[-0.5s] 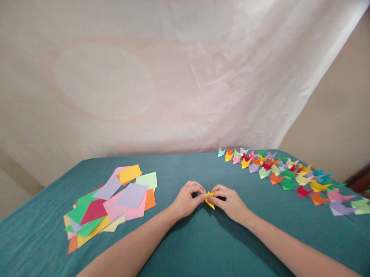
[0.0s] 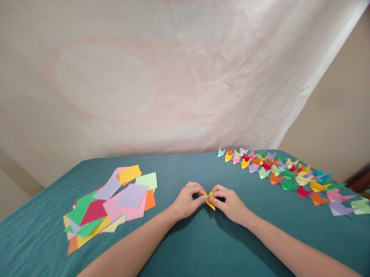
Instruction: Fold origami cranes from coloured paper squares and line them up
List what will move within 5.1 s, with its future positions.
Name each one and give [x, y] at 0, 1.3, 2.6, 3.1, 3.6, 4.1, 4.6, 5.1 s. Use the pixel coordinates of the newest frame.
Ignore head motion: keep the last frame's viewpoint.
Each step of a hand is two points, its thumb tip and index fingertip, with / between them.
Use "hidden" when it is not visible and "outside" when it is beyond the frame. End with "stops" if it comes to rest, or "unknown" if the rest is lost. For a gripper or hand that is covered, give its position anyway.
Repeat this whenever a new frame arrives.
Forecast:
right hand: [210, 198]/[211, 206] [210, 197]/[211, 203] [211, 193]/[207, 196] [211, 193]/[207, 196] [209, 196]/[208, 198] [212, 197]/[211, 200] [213, 195]/[212, 194] [211, 196]/[212, 198]

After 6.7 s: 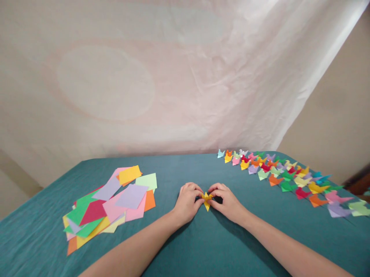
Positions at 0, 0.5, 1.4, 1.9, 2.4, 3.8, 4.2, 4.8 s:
yellow origami crane: [207, 201] [207, 201] [207, 201] [215, 200] [216, 200] [360, 218] [362, 224] [362, 224]
left hand: [205, 200]/[206, 201] [204, 201]/[205, 202] [197, 201]/[205, 193] [193, 199]/[201, 192] [194, 198]/[203, 197] [196, 196]/[204, 197] [196, 196]/[205, 198] [189, 196]/[197, 187]
right hand: [209, 201]/[208, 201] [209, 201]/[208, 201] [215, 203]/[209, 192] [220, 203]/[214, 193] [228, 196]/[211, 181] [363, 222]/[360, 211] [319, 209]/[313, 197] [204, 204]/[199, 206]

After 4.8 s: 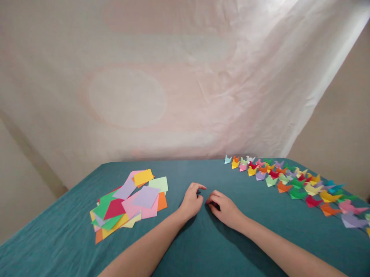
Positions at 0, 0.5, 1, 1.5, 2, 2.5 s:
orange paper square: [162, 202] [162, 202] [163, 199] [165, 197] [166, 195] [164, 210]
left hand: [198, 198]/[206, 190] [169, 192]/[166, 191] [163, 206]/[166, 205] [165, 195]/[167, 198] [163, 195]/[164, 188] [156, 196]/[157, 186]

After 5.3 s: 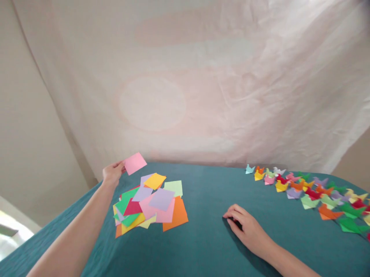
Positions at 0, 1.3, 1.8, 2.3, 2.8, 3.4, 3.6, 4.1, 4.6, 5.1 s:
pink-topped bunch of paper squares: [135, 163] [221, 209] [221, 209] [221, 211] [221, 212] [221, 212] [220, 212] [220, 211] [220, 209] [220, 208]
left hand: [127, 161]/[128, 160] [215, 202]/[212, 205] [214, 203]/[213, 207] [216, 205]/[215, 207] [216, 204]/[215, 208] [216, 204]/[217, 209] [216, 204]/[216, 208] [216, 203]/[217, 207] [213, 200]/[214, 205] [214, 200]/[216, 203]
right hand: [231, 220]/[224, 220] [230, 215]/[230, 219] [234, 208]/[231, 215] [234, 207]/[231, 212] [237, 204]/[236, 206] [239, 205]/[236, 206] [236, 207]/[232, 212] [235, 207]/[239, 217] [237, 204]/[239, 207] [236, 205]/[233, 211]

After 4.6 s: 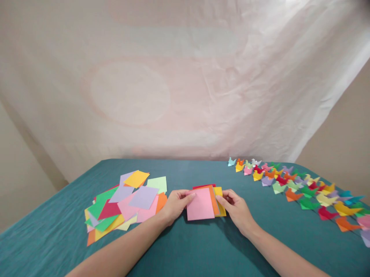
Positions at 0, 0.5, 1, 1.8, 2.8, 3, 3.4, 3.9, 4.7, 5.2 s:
pink-topped bunch of paper squares: [202, 203] [202, 202] [202, 203] [202, 203] [187, 203] [159, 198] [132, 192] [119, 192] stops
turquoise paper square: hidden hidden [218, 196] [219, 192] [218, 191] [217, 191] [216, 192] [216, 193] [212, 200] [215, 211]
left hand: [196, 195]/[197, 200] [197, 195]/[199, 198] [197, 196]/[199, 199] [197, 195]/[199, 200] [184, 194]/[181, 198] [159, 187]/[156, 191] [133, 184]/[139, 183] [121, 181]/[122, 179] [206, 215]/[212, 212] [212, 221]/[209, 223]
right hand: [219, 197]/[220, 199] [218, 197]/[215, 203] [216, 201]/[217, 206] [222, 194]/[217, 201] [226, 191]/[223, 195] [226, 191]/[224, 195] [224, 193]/[223, 197] [224, 193]/[221, 196] [220, 196]/[217, 188] [219, 203]/[214, 200]

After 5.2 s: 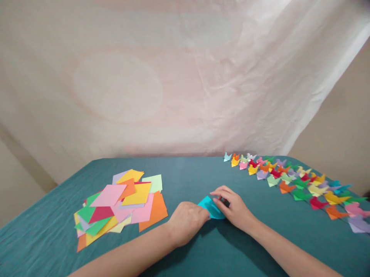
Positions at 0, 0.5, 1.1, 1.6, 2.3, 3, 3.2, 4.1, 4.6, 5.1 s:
left hand: [209, 218]/[206, 220] [207, 214]/[208, 200] [217, 242]/[217, 213] [217, 248]/[217, 214] [217, 246]/[216, 214] [217, 242]/[215, 214] [217, 242]/[215, 214] [218, 244]/[215, 214] [219, 246]/[215, 215] [218, 248]/[216, 215]
right hand: [215, 200]/[210, 196] [218, 213]/[220, 220] [216, 208]/[220, 213] [218, 210]/[222, 213] [218, 209]/[219, 210] [217, 207]/[218, 209] [220, 211]/[213, 212] [221, 226]/[211, 219] [232, 224]/[229, 224] [223, 224]/[215, 218]

